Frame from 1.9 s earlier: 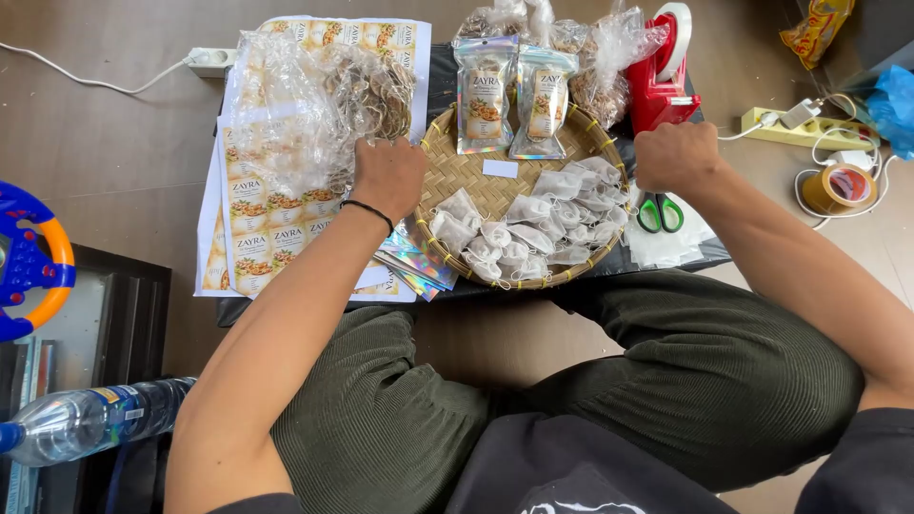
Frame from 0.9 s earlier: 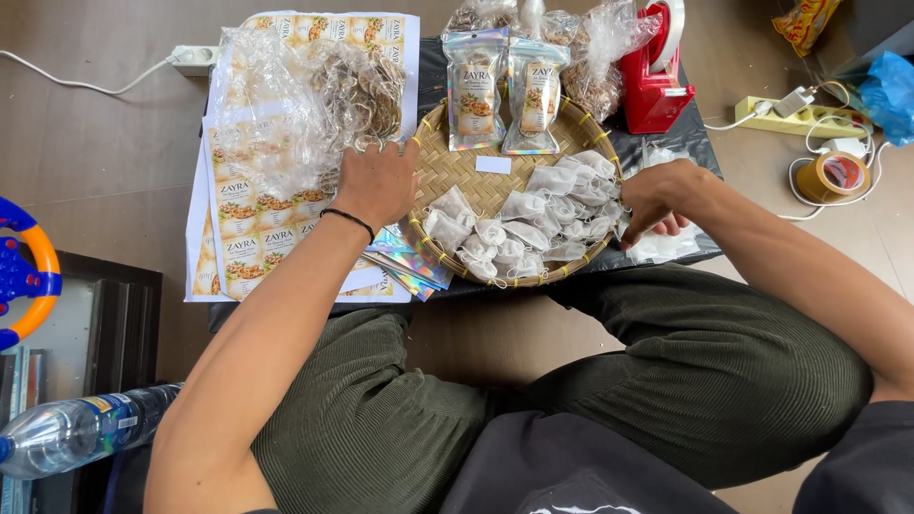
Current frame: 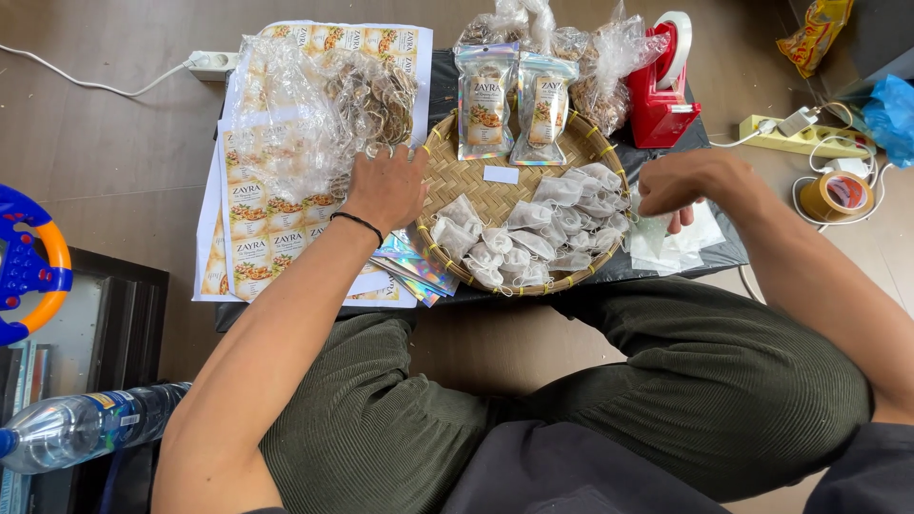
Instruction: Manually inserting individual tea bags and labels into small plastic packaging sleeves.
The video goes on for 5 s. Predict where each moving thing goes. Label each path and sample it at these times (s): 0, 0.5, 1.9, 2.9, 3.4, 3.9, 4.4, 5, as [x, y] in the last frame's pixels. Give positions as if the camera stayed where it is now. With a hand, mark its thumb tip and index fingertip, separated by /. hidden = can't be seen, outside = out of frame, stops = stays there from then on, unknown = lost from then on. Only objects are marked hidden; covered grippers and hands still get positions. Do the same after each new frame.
small clear plastic sleeve: [651, 231] [617, 157] [501, 178] [498, 175] [496, 177] [509, 180] [504, 174] [509, 192]
left hand: [425, 185]/[419, 155] [451, 167]/[439, 147] [485, 167]/[491, 159] [484, 177]/[486, 156] [492, 178]/[496, 156] [493, 177]/[495, 162] [496, 174]/[503, 158] [493, 153]/[497, 161]
right hand: [653, 213]/[655, 220] [644, 147]/[669, 159] [535, 177]/[515, 167] [534, 155]/[528, 152] [532, 162]/[519, 149] [535, 153]/[528, 150] [531, 150]/[522, 134] [526, 162]/[518, 161]

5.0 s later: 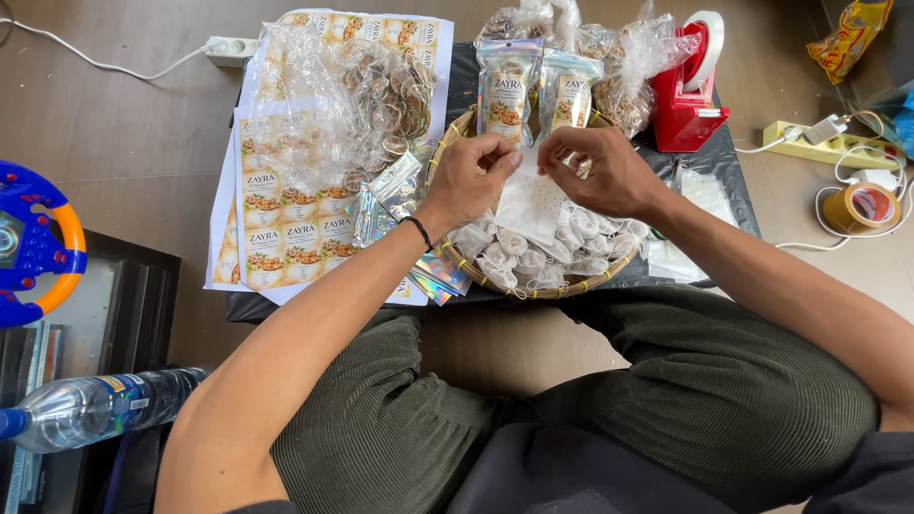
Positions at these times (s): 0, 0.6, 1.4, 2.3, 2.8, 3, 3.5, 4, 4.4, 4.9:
small clear plastic sleeve: [530, 197] [525, 181] [523, 170] [511, 166] [516, 174] [517, 174] [513, 169] [508, 165] [508, 159] [498, 157]
left hand: [515, 156]/[519, 164] [515, 149]/[517, 158] [515, 152]/[517, 154] [510, 204]/[519, 163] [512, 201]/[528, 183] [521, 205]/[524, 186] [523, 195]/[535, 178] [510, 196]/[524, 173] [517, 192]/[522, 169] [508, 189]/[509, 165]
right hand: [550, 167]/[541, 166] [548, 167]/[538, 154] [539, 175]/[533, 168] [528, 193]/[523, 192] [523, 201]/[513, 202] [527, 208]/[520, 208] [527, 208]/[514, 197] [536, 180]/[511, 168] [540, 178]/[511, 163] [586, 193]/[571, 162]

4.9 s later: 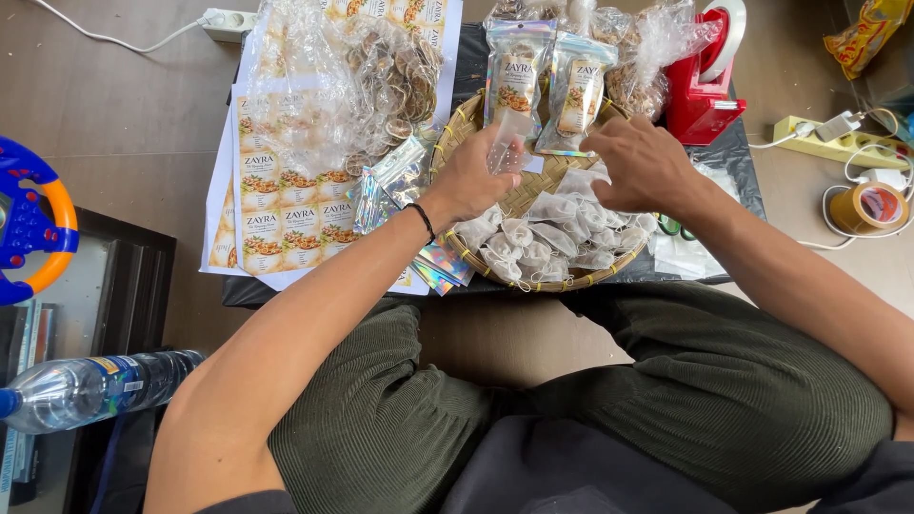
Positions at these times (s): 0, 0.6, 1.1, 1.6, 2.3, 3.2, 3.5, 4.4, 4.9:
small clear plastic sleeve: [508, 143] [511, 145] [511, 145] [511, 142] [527, 146] [529, 151] stops
white tea bag with string: [580, 183] [580, 182] [579, 163] [573, 103] [562, 106] [540, 145] [540, 163] stops
left hand: [518, 177]/[520, 151] [521, 177]/[525, 148] [520, 181]/[525, 152] [531, 180]/[526, 156] [550, 183]/[545, 150] [551, 188]/[548, 161] [551, 197]/[554, 173] [558, 193]/[551, 168] [546, 192]/[548, 160]
right hand: [597, 183]/[583, 151] [597, 198]/[590, 177] [601, 165]/[585, 154] [598, 115]/[605, 107] [576, 115]/[602, 117] [574, 145]/[559, 137] [560, 153]/[532, 141] [562, 140]/[555, 136] [556, 158]/[549, 139]

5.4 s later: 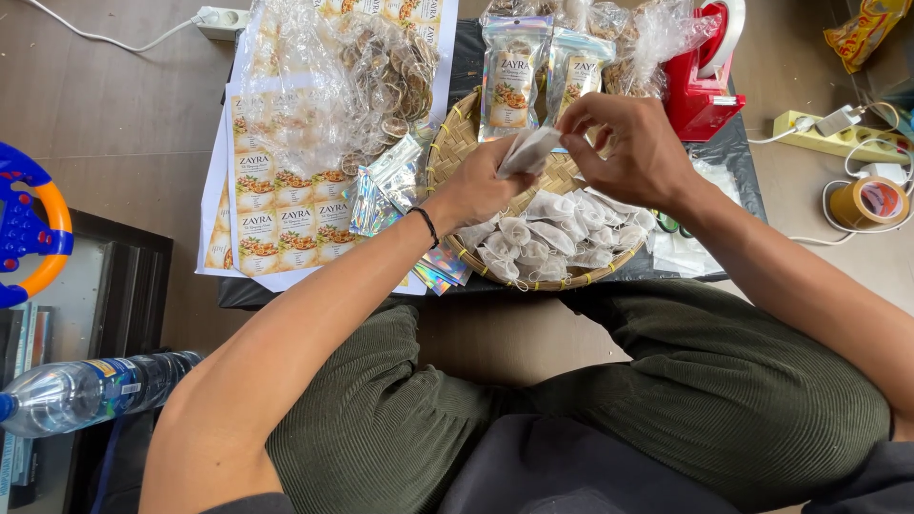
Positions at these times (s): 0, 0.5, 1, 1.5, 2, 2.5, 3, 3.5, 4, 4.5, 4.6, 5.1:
small clear plastic sleeve: [520, 153] [501, 130] [507, 140] [510, 144] [517, 146] [511, 142] [507, 146] [510, 184] [509, 198] [515, 209] stops
white tea bag with string: [533, 150] [542, 172] [529, 187] [522, 190] [523, 190] [523, 188] [546, 178] [564, 150] [543, 152] [538, 168] [537, 178] [539, 176]
left hand: [539, 177]/[550, 153] [524, 149]/[525, 129] [536, 165]/[530, 144] [537, 168]/[538, 148] [536, 170]/[539, 159] [531, 162]/[534, 155] [524, 158]/[525, 154] [520, 191]/[509, 163] [510, 190]/[497, 173] [557, 169]/[560, 147] [549, 164]/[548, 156] [544, 156]/[552, 157]
right hand: [567, 141]/[562, 138] [568, 161]/[558, 156] [562, 165]/[546, 162] [560, 165]/[549, 165] [570, 170]/[560, 176] [557, 163]/[543, 155] [570, 167]/[563, 172] [575, 139]/[574, 146] [564, 145]/[558, 142] [559, 162]/[544, 160] [560, 160]/[550, 157] [569, 152]/[561, 157]

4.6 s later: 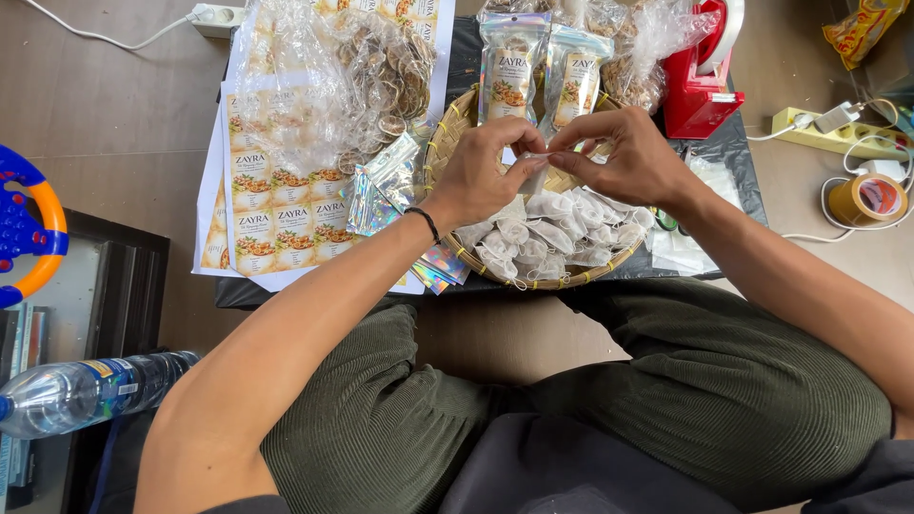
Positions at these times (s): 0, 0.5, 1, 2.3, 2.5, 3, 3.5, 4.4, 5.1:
white tea bag with string: [534, 176] [536, 174] [536, 176] [523, 156] [522, 157] [523, 193] [523, 185] [527, 182] [533, 181]
left hand: [546, 162]/[545, 154] [542, 154]/[549, 155] [538, 151]/[529, 156] [549, 155]/[551, 157] [546, 154]/[546, 157] [551, 160]/[543, 166] [545, 145]/[540, 151] [546, 145]/[541, 152] [553, 141]/[550, 148]
right hand: [557, 157]/[547, 155] [567, 150]/[558, 155] [563, 150]/[561, 159] [563, 143]/[568, 155] [567, 142]/[572, 152] [603, 75]/[603, 100] [574, 116]/[588, 147] [558, 139]/[564, 143] [583, 133]/[592, 123]

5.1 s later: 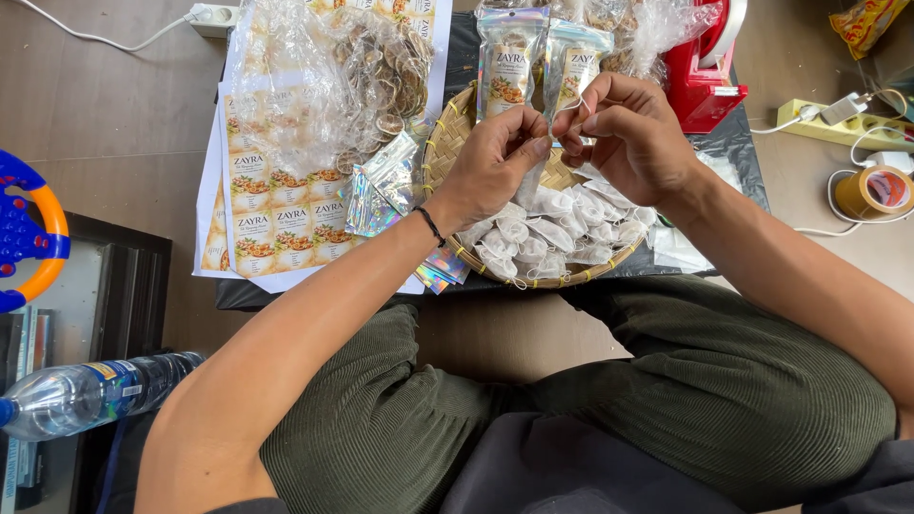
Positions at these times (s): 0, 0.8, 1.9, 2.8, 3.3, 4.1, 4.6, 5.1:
right hand: [580, 132]/[588, 122] [554, 138]/[554, 136] [555, 141]/[551, 140] [551, 149]/[546, 140] [548, 140]/[549, 137] [553, 139]/[548, 139] [557, 140]/[546, 140] [548, 149]/[543, 137]

